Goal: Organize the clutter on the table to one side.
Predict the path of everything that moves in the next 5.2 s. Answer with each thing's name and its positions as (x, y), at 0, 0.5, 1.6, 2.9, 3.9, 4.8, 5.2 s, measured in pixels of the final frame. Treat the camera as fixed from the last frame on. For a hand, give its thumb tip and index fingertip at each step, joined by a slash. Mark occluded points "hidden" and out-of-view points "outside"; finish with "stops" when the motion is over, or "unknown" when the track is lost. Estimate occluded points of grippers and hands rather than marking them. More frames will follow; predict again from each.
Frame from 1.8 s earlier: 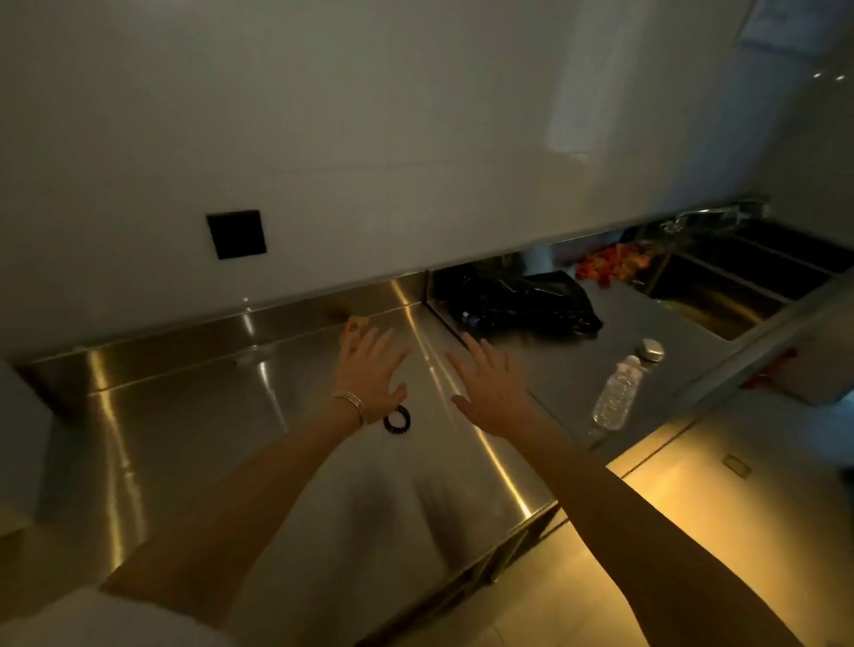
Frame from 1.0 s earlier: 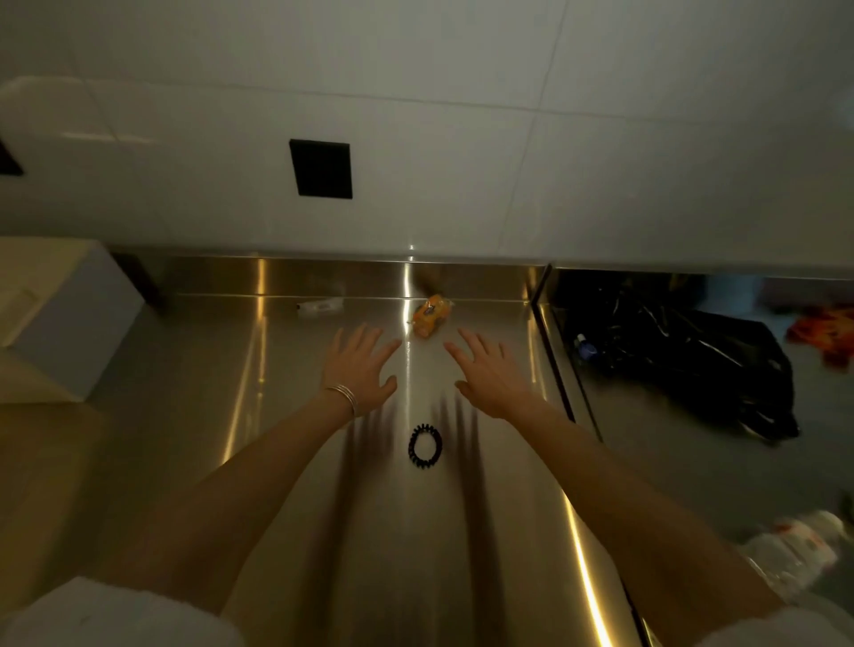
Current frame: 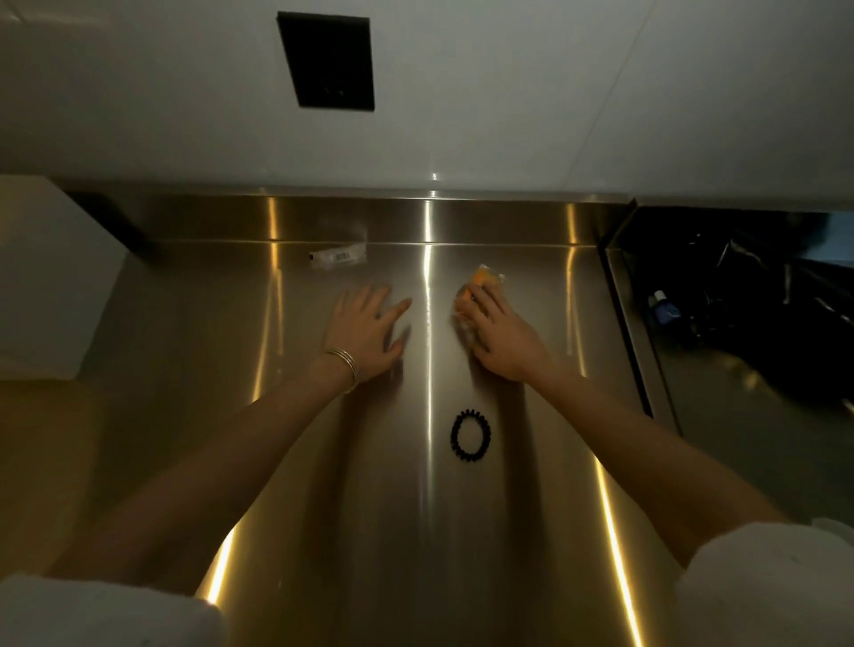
orange snack packet: (476, 291) (483, 373) (486, 387) stops
small clear wrapped tube: (338, 255) (338, 255) (336, 256) (441, 396) (413, 398) stops
clear water bottle with red label: outside outside outside outside outside (841, 548) (727, 523)
left hand: (407, 332)/(404, 299) (414, 395)/(426, 352) (368, 295)/(359, 253) (439, 425)/(442, 400) (837, 638)/(839, 570) outside/(849, 525) (732, 591)/(710, 512)
right hand: (472, 335)/(462, 294) (505, 418)/(471, 379) (456, 316)/(442, 281) (538, 448)/(522, 402) outside outside (838, 579)/(823, 518)

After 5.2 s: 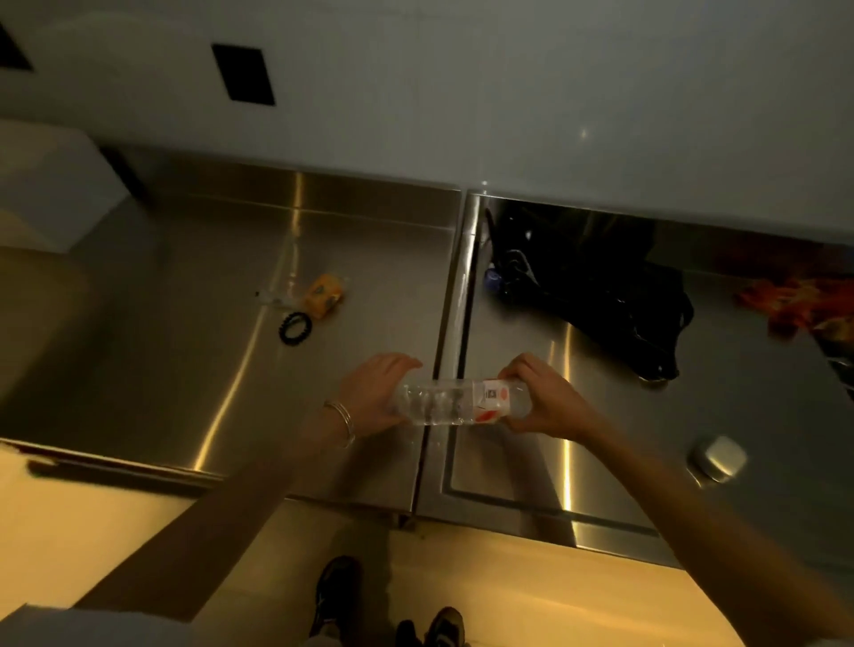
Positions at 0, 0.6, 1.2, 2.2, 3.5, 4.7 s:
clear water bottle with red label: (460, 402) (271, 352) (278, 343) (267, 342) stops
small silver-white case: (719, 459) (719, 459) (719, 459) (720, 461) (488, 364) (356, 313)
left hand: (420, 419)/(420, 365) (217, 387)/(220, 343) (278, 343)/(288, 304) (627, 460)/(648, 420) (491, 384)/(482, 343) (449, 309)/(458, 277)
right hand: (499, 423)/(500, 381) (282, 366)/(303, 328) (342, 354)/(365, 309) (702, 479)/(727, 435) (488, 383)/(492, 339) (505, 315)/(509, 286)

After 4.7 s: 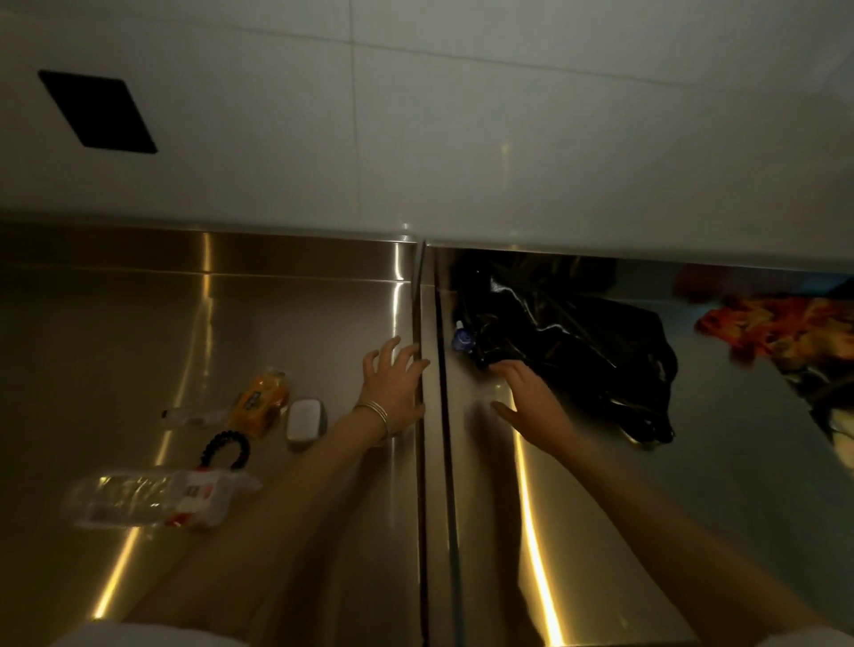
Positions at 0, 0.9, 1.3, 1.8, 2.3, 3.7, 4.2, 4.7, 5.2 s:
small blue bottle: (463, 339) (462, 341) (456, 351) (358, 415) (272, 434) (266, 448) stops
black bag: (574, 340) (574, 340) (574, 340) (574, 340) (574, 340) (574, 340) (562, 348) (525, 363) (459, 378)
left hand: (422, 402)/(427, 358) (469, 347)/(464, 326) (464, 358)/(456, 343) (360, 422)/(350, 407) (222, 456)/(218, 428) (537, 389)/(545, 350) (535, 391)/(540, 351) (473, 396)/(479, 348) (353, 423)/(365, 371)
right hand: (490, 403)/(489, 365) (512, 359)/(500, 319) (505, 359)/(493, 321) (381, 398)/(360, 382) (270, 416)/(274, 406) (608, 384)/(621, 325) (599, 364)/(598, 339) (559, 369)/(560, 348) (478, 382)/(490, 367)

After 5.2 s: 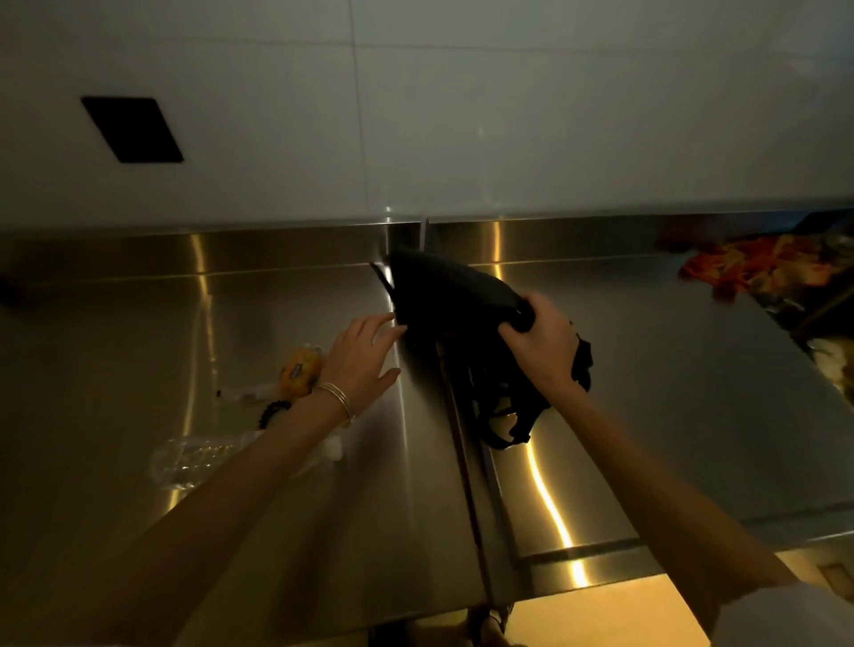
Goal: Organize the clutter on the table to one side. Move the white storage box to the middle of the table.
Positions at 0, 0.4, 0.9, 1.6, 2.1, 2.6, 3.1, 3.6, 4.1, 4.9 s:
black bag: (478, 334) (413, 346) (419, 356) (431, 351) stops
white storage box: outside outside outside outside outside outside outside outside outside (2, 325)
left hand: (396, 372)/(401, 327) (334, 373)/(334, 325) (347, 412)/(334, 370) (236, 489)/(214, 428) outside outside outside outside outside outside
right hand: (501, 320)/(509, 307) (430, 335)/(438, 303) (402, 398)/(415, 323) (280, 444)/(263, 383) (59, 529)/(37, 455) (38, 485)/(16, 418) outside outside (18, 374)/(12, 320) outside

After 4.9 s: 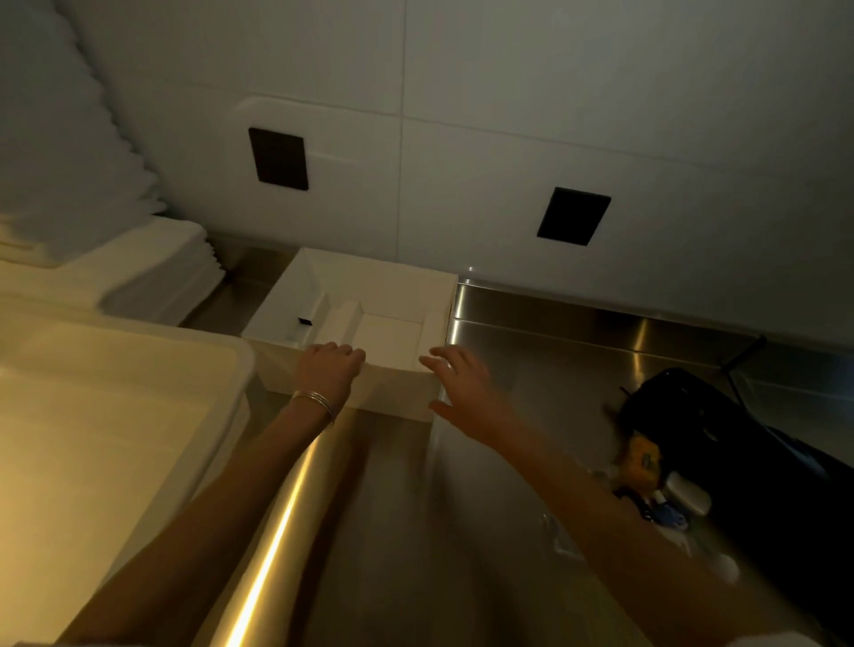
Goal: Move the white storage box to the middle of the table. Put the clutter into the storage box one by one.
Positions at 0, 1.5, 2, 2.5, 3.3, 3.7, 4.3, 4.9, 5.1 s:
white storage box: (358, 334) (686, 500) outside outside outside outside outside outside outside
left hand: (334, 388)/(345, 381) (685, 620)/(732, 616) outside outside outside outside outside outside (824, 638)/(779, 595)
right hand: (430, 401)/(423, 354) outside outside outside outside outside outside outside outside

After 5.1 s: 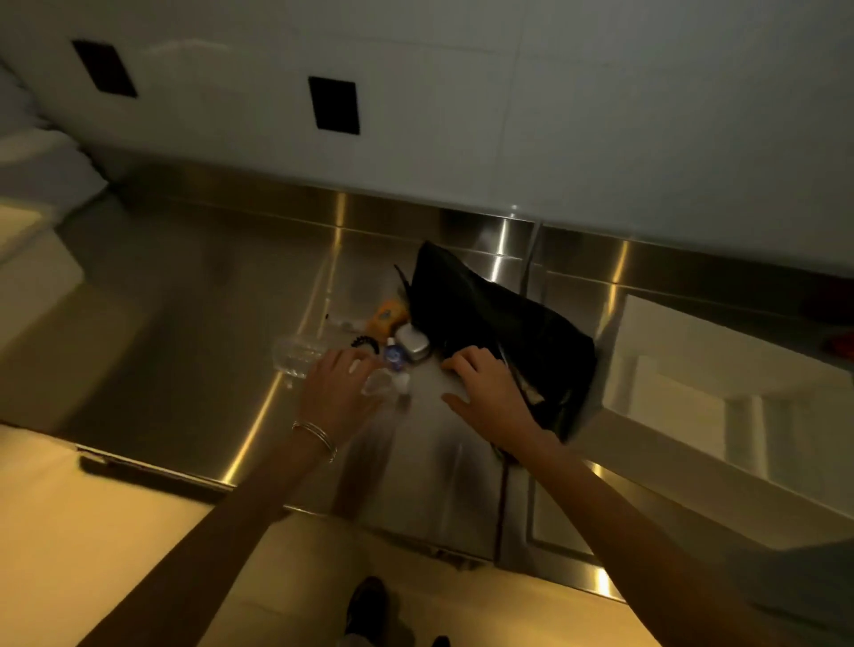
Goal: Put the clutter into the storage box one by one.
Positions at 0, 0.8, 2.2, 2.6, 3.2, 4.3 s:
clear water bottle with red label: (327, 365) (345, 362) (767, 335) (736, 377) (640, 359) (643, 341)
left hand: (385, 393)/(378, 372) (299, 361)/(309, 329) (714, 397)/(701, 342) (698, 412)/(681, 362) (613, 361)/(616, 333) (434, 359)/(423, 323)
right hand: (442, 395)/(444, 362) (379, 372)/(378, 347) (827, 317)/(853, 281) (768, 357)/(786, 334) (645, 326)/(654, 343) (477, 350)/(475, 305)

